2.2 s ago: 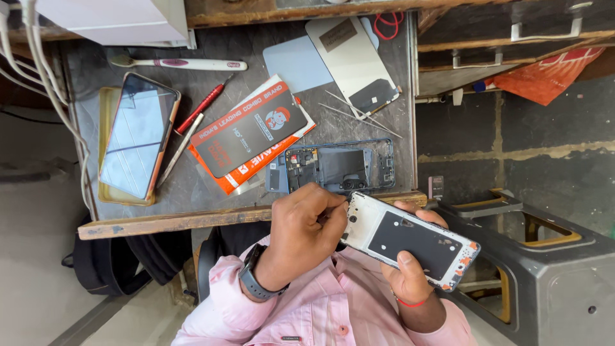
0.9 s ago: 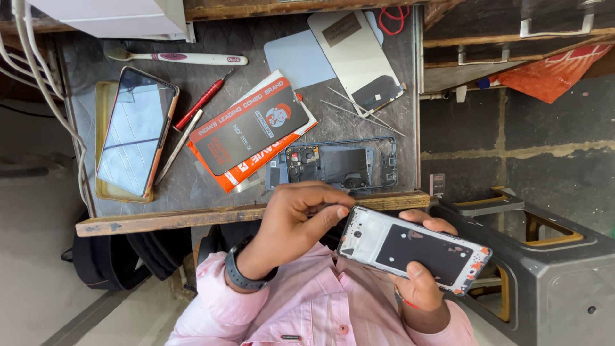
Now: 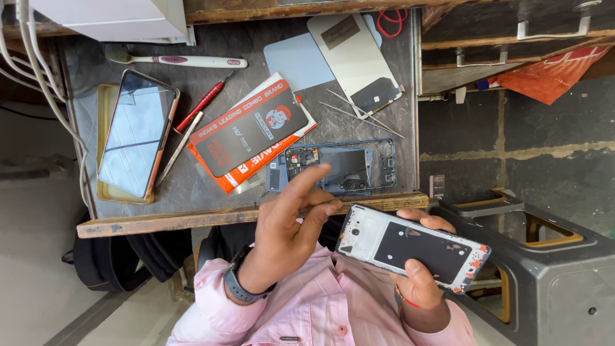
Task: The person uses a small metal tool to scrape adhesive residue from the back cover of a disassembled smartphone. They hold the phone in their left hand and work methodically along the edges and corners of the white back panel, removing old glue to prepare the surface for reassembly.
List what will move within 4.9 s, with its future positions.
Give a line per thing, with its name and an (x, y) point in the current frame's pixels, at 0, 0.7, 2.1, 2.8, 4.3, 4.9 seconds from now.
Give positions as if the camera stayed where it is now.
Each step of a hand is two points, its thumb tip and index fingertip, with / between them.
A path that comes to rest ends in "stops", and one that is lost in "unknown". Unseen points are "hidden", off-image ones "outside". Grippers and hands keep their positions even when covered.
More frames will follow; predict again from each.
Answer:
white phone frame with black centre patch: (412, 248) (412, 240) (407, 236) (402, 236) (404, 231) (405, 232)
left hand: (327, 206)/(324, 176) (327, 209)/(331, 195) (347, 207)/(352, 196) (370, 223)/(382, 205) (332, 200)/(336, 187) (331, 203)/(335, 188)
right hand: (411, 262)/(426, 217) (421, 259)/(423, 207) (402, 249)/(410, 202) (392, 247)/(396, 202) (409, 243)/(414, 195) (409, 245)/(414, 196)

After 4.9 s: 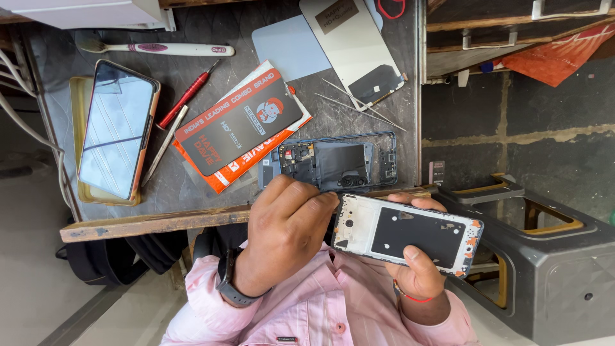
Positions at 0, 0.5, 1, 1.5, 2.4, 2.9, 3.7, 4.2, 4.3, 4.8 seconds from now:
white phone frame with black centre patch: (407, 235) (400, 237) (399, 236) (404, 243) (402, 258) (400, 256) (401, 242) (373, 215) (375, 217) (388, 226)
left hand: (329, 208)/(334, 195) (342, 219)/(353, 201) (338, 216)/(347, 198) (371, 229)/(383, 216) (358, 197)/(357, 192) (360, 191)/(358, 189) (390, 226)/(388, 226) (425, 269)/(433, 262) (399, 268)/(413, 244) (403, 254)/(415, 237)
right hand: (411, 250)/(417, 198) (399, 250)/(405, 202) (397, 249)/(404, 203) (386, 249)/(406, 206) (392, 243)/(383, 264) (389, 255)/(375, 267) (394, 243)/(421, 231) (407, 229)/(404, 200) (392, 245)/(411, 205) (388, 253)/(411, 212)

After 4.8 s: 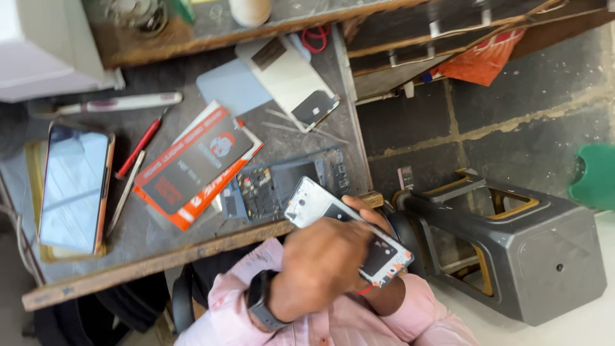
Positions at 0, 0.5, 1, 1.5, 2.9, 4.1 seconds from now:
white phone frame with black centre patch: (354, 229) (356, 230) (354, 239) stops
left hand: (361, 249)/(367, 231) (301, 229)/(305, 227) (275, 218)/(275, 209) (287, 225)/(284, 219) (287, 224)/(286, 217) (289, 228)/(288, 219)
right hand: (357, 254)/(372, 212) (354, 240)/(361, 197) (363, 254)/(356, 203) (362, 255)/(358, 204) (362, 257)/(356, 205) (354, 255)/(351, 208)

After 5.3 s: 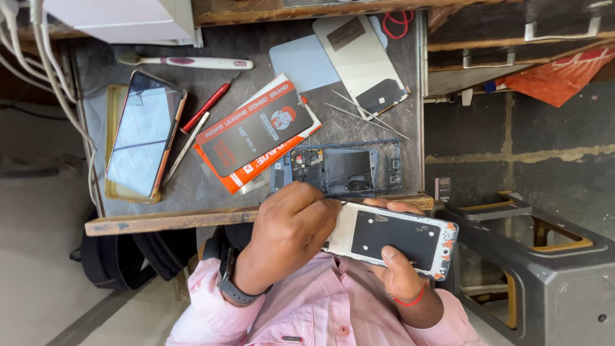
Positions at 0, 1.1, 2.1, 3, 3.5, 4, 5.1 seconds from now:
white phone frame with black centre patch: (387, 239) (388, 239) (389, 238) (397, 243) (390, 240) (424, 331) (391, 249)
left hand: (334, 215)/(335, 206) (343, 225)/(347, 220) (330, 229)/(341, 212) (358, 248)/(367, 232) (279, 192)/(284, 184) (265, 193)/(256, 179) (330, 218)/(327, 214)
right hand: (385, 249)/(391, 204) (382, 251)/(393, 205) (380, 251)/(394, 204) (362, 247)/(370, 208) (393, 255)/(401, 203) (417, 275)/(425, 221) (380, 268)/(409, 211)

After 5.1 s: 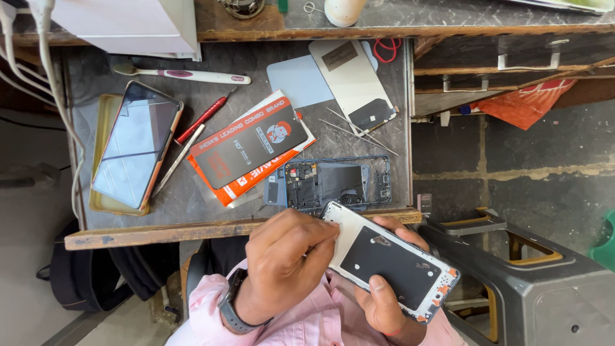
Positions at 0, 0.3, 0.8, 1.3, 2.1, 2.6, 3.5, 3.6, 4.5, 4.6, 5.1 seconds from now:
white phone frame with black centre patch: (386, 262) (385, 267) (382, 269) (381, 270) (379, 267) (381, 262) (355, 241) (352, 243) (377, 263) (378, 264) (369, 269)
left hand: (331, 232)/(328, 229) (331, 217)/(327, 214) (329, 213)/(326, 208) (330, 213)/(325, 208) (327, 212)/(324, 209) (362, 240)/(362, 232) (404, 285)/(420, 269) (411, 286)/(426, 272) (362, 246)/(376, 233) (363, 248)/(374, 238) (367, 254)/(370, 244)
right hand: (376, 282)/(403, 226) (367, 281)/(404, 236) (365, 284)/(402, 240) (367, 282)/(407, 247) (365, 275)/(390, 245) (365, 276)/(394, 239) (367, 280)/(372, 231) (371, 277)/(370, 231) (361, 274)/(356, 229) (360, 276)/(358, 227) (346, 280)/(335, 235)

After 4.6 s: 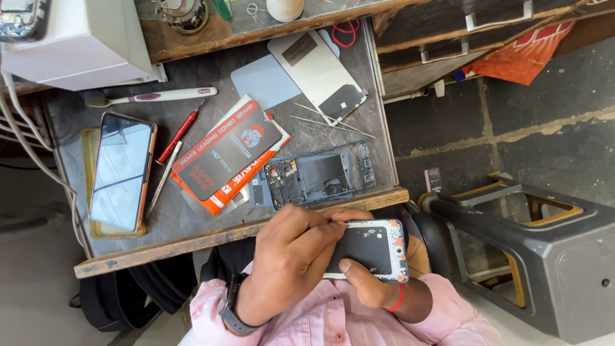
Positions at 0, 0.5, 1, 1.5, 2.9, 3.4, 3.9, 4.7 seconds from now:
white phone frame with black centre patch: (361, 250) (359, 256) (359, 255) (359, 258) (358, 248) (342, 256) (365, 242) (373, 249)
left hand: (334, 236)/(340, 226) (340, 242)/(339, 232) (342, 244)/(342, 235) (348, 247)/(348, 236) (340, 249)/(344, 236) (314, 236)/(313, 228) (346, 251)/(355, 234) (369, 248)/(369, 236)
right hand: (345, 264)/(337, 216) (337, 270)/(320, 227) (336, 265)/(331, 223) (331, 271)/(313, 252) (345, 248)/(321, 241) (345, 264)/(323, 225) (337, 263)/(317, 255) (345, 270)/(325, 253)

